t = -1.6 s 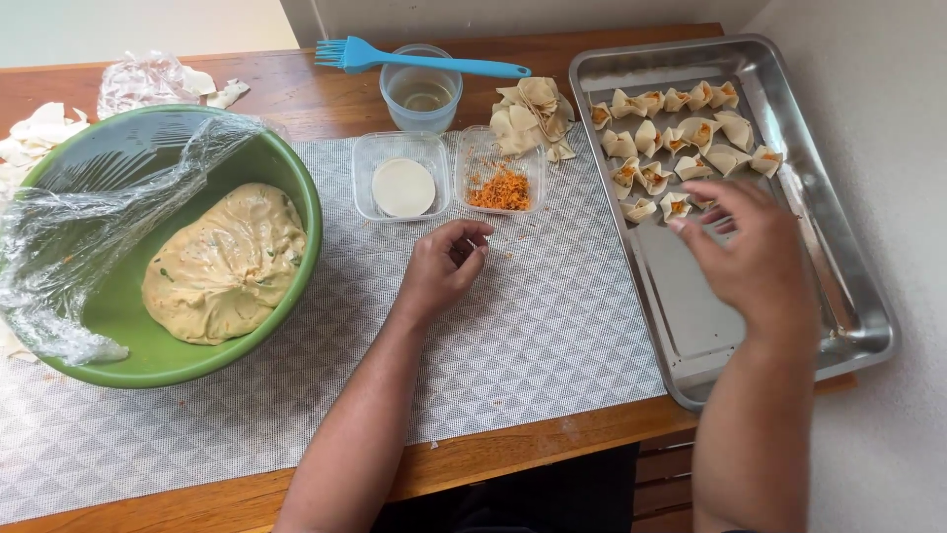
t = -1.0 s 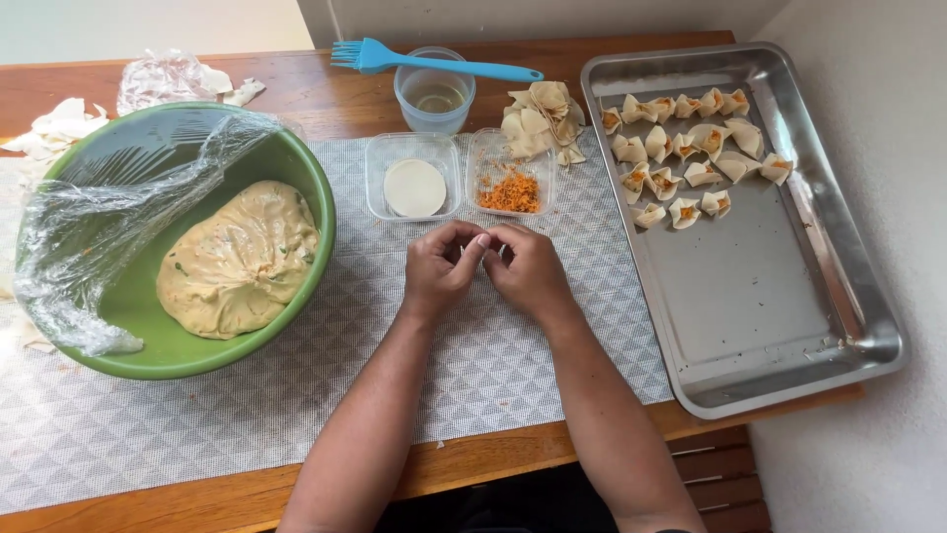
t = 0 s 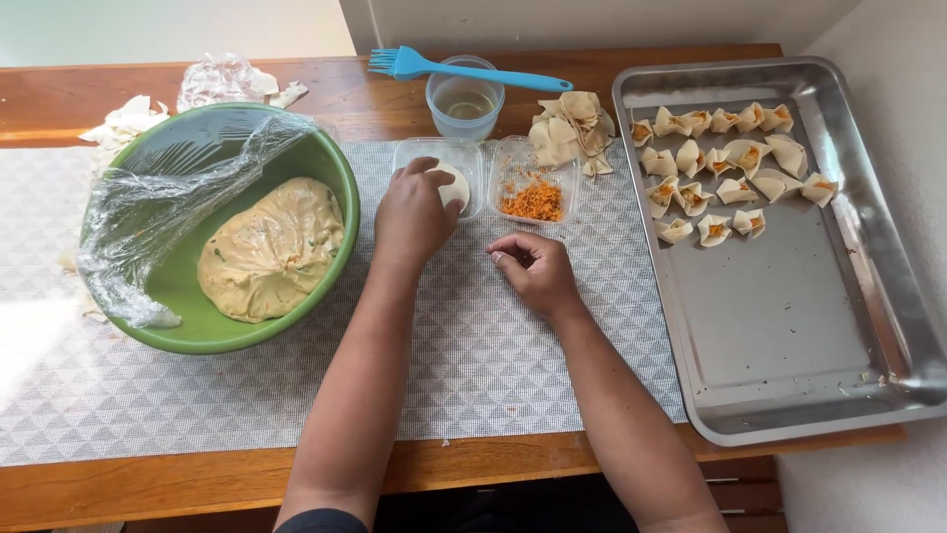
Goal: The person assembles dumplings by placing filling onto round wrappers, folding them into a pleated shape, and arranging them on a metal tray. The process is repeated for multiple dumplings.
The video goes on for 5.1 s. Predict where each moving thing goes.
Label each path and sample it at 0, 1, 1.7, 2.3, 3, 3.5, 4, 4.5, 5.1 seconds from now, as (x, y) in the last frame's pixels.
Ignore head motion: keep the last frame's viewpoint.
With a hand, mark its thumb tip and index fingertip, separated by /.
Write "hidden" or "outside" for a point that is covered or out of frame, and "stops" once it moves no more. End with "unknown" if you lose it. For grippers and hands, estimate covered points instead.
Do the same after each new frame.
round white dumpling wrapper: (451, 188) (451, 188) (451, 188) (451, 188) (451, 188) (451, 188) (473, 196) (473, 192) (492, 205)
left hand: (452, 203)/(450, 182) (454, 206)/(454, 189) (444, 201)/(469, 180) (440, 197)/(469, 185) (439, 194)/(468, 184) (441, 196)/(468, 190) (442, 195)/(462, 184) (445, 185)/(451, 171) (441, 155)/(438, 162)

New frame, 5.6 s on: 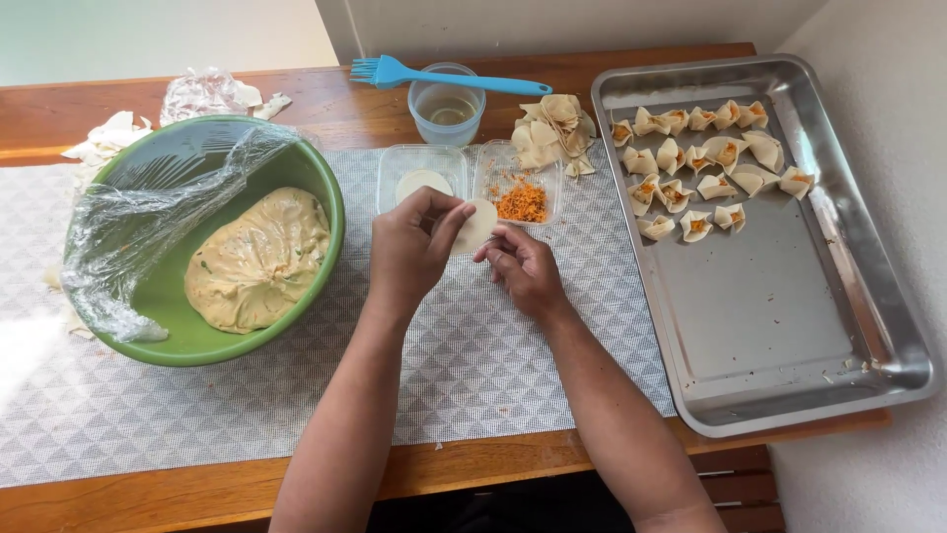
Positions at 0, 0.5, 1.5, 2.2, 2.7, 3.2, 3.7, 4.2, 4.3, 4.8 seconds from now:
round white dumpling wrapper: (473, 227) (484, 249) (485, 261) (485, 253) stops
left hand: (470, 206)/(462, 208) (477, 249)/(474, 227) (479, 246)/(497, 252) (467, 234)/(487, 247) stops
right hand: (488, 250)/(481, 237) (494, 235)/(493, 239) (501, 231)/(491, 231) (237, 302)/(230, 282) (229, 279)/(240, 296) (229, 276)/(231, 284) (222, 271)/(236, 287) (216, 279)/(209, 270) (230, 286)/(227, 269) (203, 270)/(224, 267)

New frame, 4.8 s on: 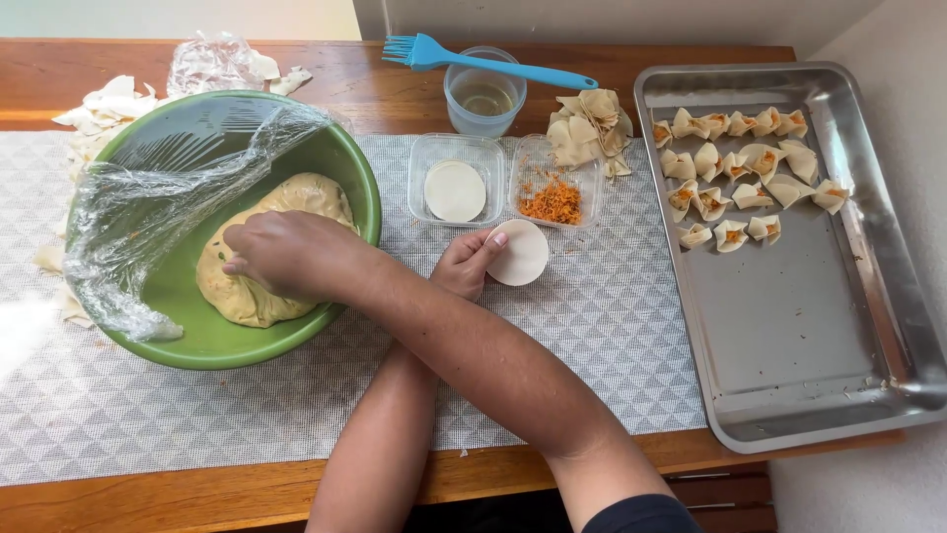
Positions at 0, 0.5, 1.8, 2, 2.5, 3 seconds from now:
right hand: (230, 265)/(249, 261) (215, 246)/(225, 245) (244, 245)/(291, 241) (241, 247)/(275, 254) (266, 234)/(254, 213) (309, 205)/(283, 201)

